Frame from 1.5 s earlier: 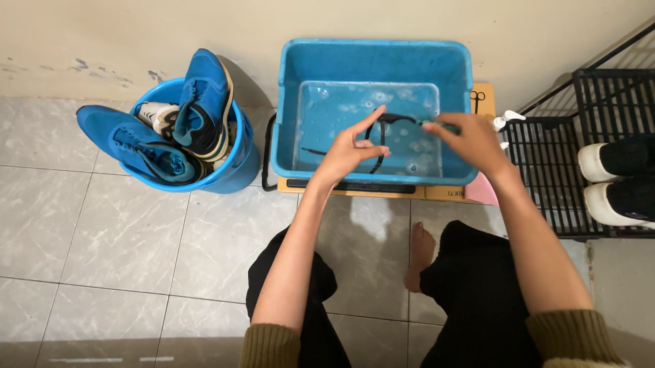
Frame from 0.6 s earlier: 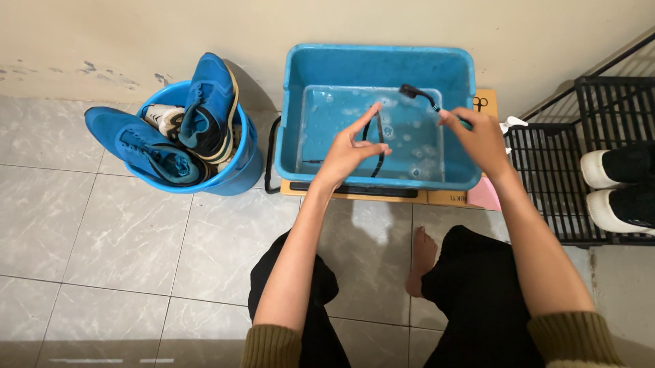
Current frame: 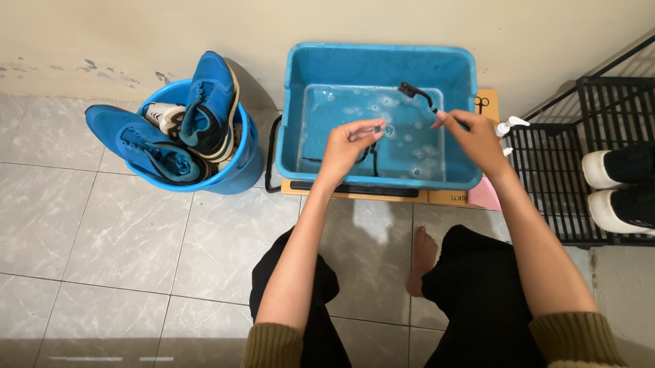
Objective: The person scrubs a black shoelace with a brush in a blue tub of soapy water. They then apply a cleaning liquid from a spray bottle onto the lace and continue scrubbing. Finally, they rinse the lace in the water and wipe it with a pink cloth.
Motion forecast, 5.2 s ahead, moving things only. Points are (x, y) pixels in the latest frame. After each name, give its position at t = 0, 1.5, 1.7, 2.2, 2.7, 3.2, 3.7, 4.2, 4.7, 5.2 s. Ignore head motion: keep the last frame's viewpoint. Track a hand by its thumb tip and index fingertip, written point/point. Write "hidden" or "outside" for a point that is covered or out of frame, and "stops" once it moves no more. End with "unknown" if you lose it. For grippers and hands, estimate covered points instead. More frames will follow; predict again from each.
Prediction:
black shoelace: (374, 149) (383, 140) (384, 138) (368, 150) (377, 148) (381, 149) (384, 142) (387, 140) (385, 139) (371, 148)
black and teal toothbrush: (435, 110) (422, 134) (423, 121) (436, 108) (431, 117) (421, 136) (420, 128) (425, 121) (424, 115) (433, 108)
left hand: (379, 136)/(381, 118) (387, 147)/(381, 108) (388, 147)/(382, 106) (379, 132)/(376, 116) (383, 138)/(382, 106) (384, 146)/(383, 106) (387, 146)/(385, 109) (391, 147)/(387, 104) (390, 144)/(383, 101) (376, 132)/(375, 114)
right hand: (440, 114)/(437, 125) (423, 138)/(427, 134) (428, 126)/(435, 124) (438, 115)/(441, 124) (434, 121)/(437, 123) (426, 139)/(428, 136) (427, 135)/(433, 130) (433, 128)/(440, 124) (430, 125)/(437, 118) (437, 114)/(441, 119)

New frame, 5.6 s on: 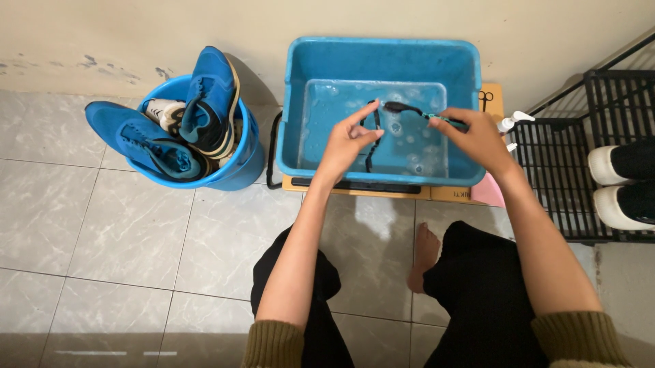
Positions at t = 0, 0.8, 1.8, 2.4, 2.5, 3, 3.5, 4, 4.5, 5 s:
black and teal toothbrush: (427, 116) (422, 129) (424, 114) (430, 107) (430, 108) (421, 125) (418, 134) (422, 122) (428, 108) (434, 104)
left hand: (380, 134)/(377, 104) (390, 141)/(386, 100) (385, 144)/(380, 102) (377, 138)/(383, 119) (376, 138)/(379, 115) (387, 140)/(384, 100) (384, 141)/(381, 101) (385, 146)/(384, 104) (384, 144)/(380, 102) (379, 127)/(375, 106)
right hand: (432, 123)/(436, 124) (426, 135)/(429, 132) (431, 122)/(436, 120) (434, 115)/(440, 119) (433, 117)/(438, 117) (427, 130)/(430, 128) (422, 139)/(424, 140) (427, 131)/(432, 129) (429, 116)/(436, 114) (435, 112)/(439, 117)

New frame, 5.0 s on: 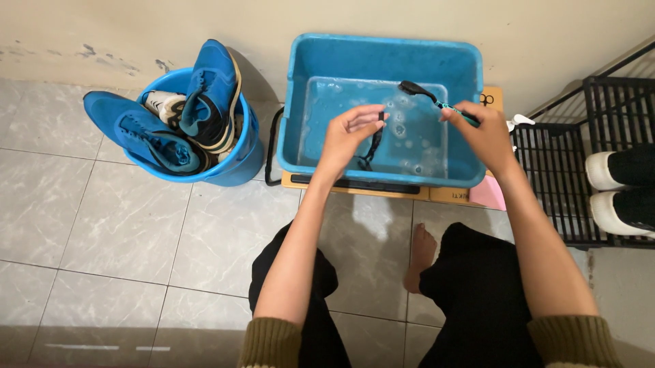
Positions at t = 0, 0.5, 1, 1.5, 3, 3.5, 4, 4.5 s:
black shoelace: (376, 142) (383, 146) (388, 142) (388, 142) (378, 139) (386, 133) (387, 137) (388, 143)
black and teal toothbrush: (440, 104) (429, 132) (431, 120) (430, 130) (444, 106) (437, 116) (427, 132) (426, 132)
left hand: (384, 125)/(381, 104) (389, 142)/(393, 103) (390, 147)/(392, 107) (392, 148)/(394, 105) (381, 129)/(383, 105) (390, 142)/(390, 99) stops
right hand: (441, 112)/(444, 118) (439, 138)/(442, 139) (439, 128)/(447, 125) (438, 136)/(441, 132) (448, 115)/(449, 118) (443, 124)/(447, 123) (431, 138)/(435, 134) (433, 138)/(435, 140)

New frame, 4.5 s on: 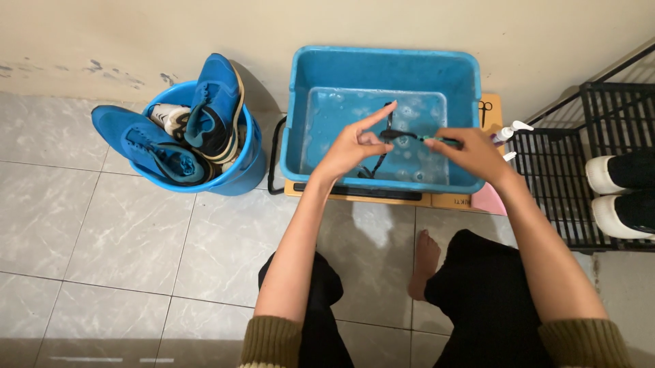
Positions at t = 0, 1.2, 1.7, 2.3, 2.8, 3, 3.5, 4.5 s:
black and teal toothbrush: (423, 138) (449, 112) (430, 133) (429, 137) (430, 146) (434, 129) (429, 141) (437, 120)
left hand: (390, 151)/(390, 108) (392, 141)/(391, 111) (390, 150)/(394, 114) (392, 151)/(395, 108) (392, 156)/(396, 111) (390, 157)/(394, 114) (389, 154)/(393, 113) (383, 139)/(386, 122)
right hand: (430, 144)/(432, 146) (453, 121)/(458, 133) (437, 141)/(443, 143) (433, 144)/(441, 142) (433, 152)/(440, 152) (440, 136)/(448, 140) (433, 148)/(441, 143) (440, 126)/(448, 136)

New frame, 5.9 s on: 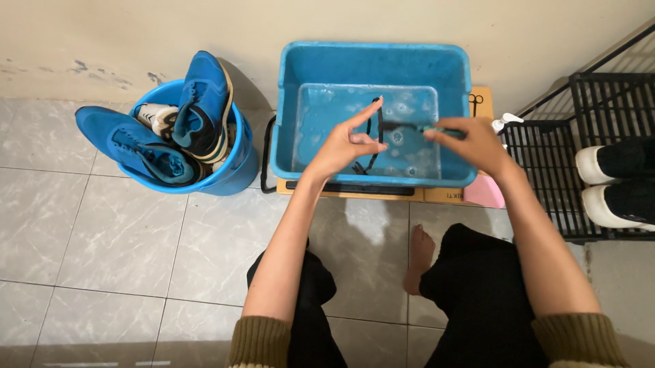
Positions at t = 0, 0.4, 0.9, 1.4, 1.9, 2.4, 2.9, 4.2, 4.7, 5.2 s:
black shoelace: (381, 140) (379, 148) (373, 146) (377, 148) (376, 148) (366, 143) stops
black and teal toothbrush: (422, 128) (432, 109) (426, 118) (420, 127) (418, 125) (438, 103) (420, 125) (420, 121) (444, 94) (420, 126)
left hand: (384, 147)/(380, 102) (382, 143)/(382, 109) (377, 139)/(379, 108) (382, 142)/(381, 101) (384, 142)/(383, 99) (379, 129)/(378, 114) (383, 143)/(383, 105) (379, 143)/(377, 108) (380, 135)/(384, 121) (379, 136)/(380, 99)
right hand: (427, 136)/(433, 133) (435, 117)/(442, 121) (430, 126)/(436, 129) (426, 134)/(433, 130) (424, 133)/(432, 134) (440, 111)/(448, 123) (427, 133)/(434, 129) (426, 128)/(434, 127) (448, 101)/(441, 116) (429, 134)/(431, 132)

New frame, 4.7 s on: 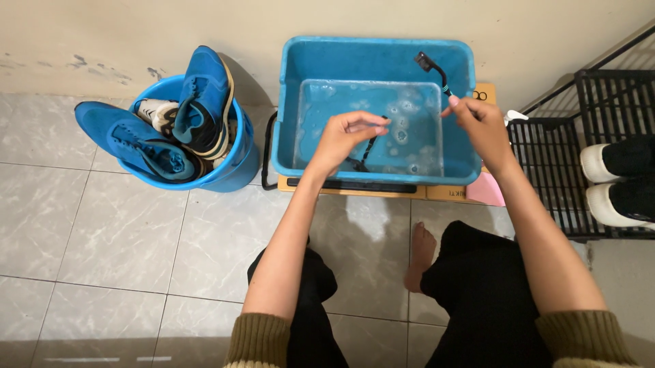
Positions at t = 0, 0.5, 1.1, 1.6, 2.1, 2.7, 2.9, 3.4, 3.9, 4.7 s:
black and teal toothbrush: (447, 90) (423, 122) (422, 113) (447, 92) (433, 104) (415, 122) (427, 103) (400, 155) (386, 160) (409, 142)
left hand: (382, 131)/(387, 117) (381, 132)/(383, 94) (384, 134)/(384, 93) (374, 126)/(377, 98) (366, 127)/(372, 103) (372, 129)/(381, 95) (371, 124)/(376, 90) (388, 107)/(387, 77) (377, 114)/(375, 97) (348, 142)/(346, 132)
right hand: (451, 97)/(444, 112) (432, 131)/(434, 128) (430, 120)/(440, 117) (452, 103)/(458, 107) (440, 113)/(444, 116) (426, 129)/(433, 121) (435, 113)/(444, 113) (415, 160)/(416, 156) (395, 161)/(400, 163) (426, 149)/(428, 154)

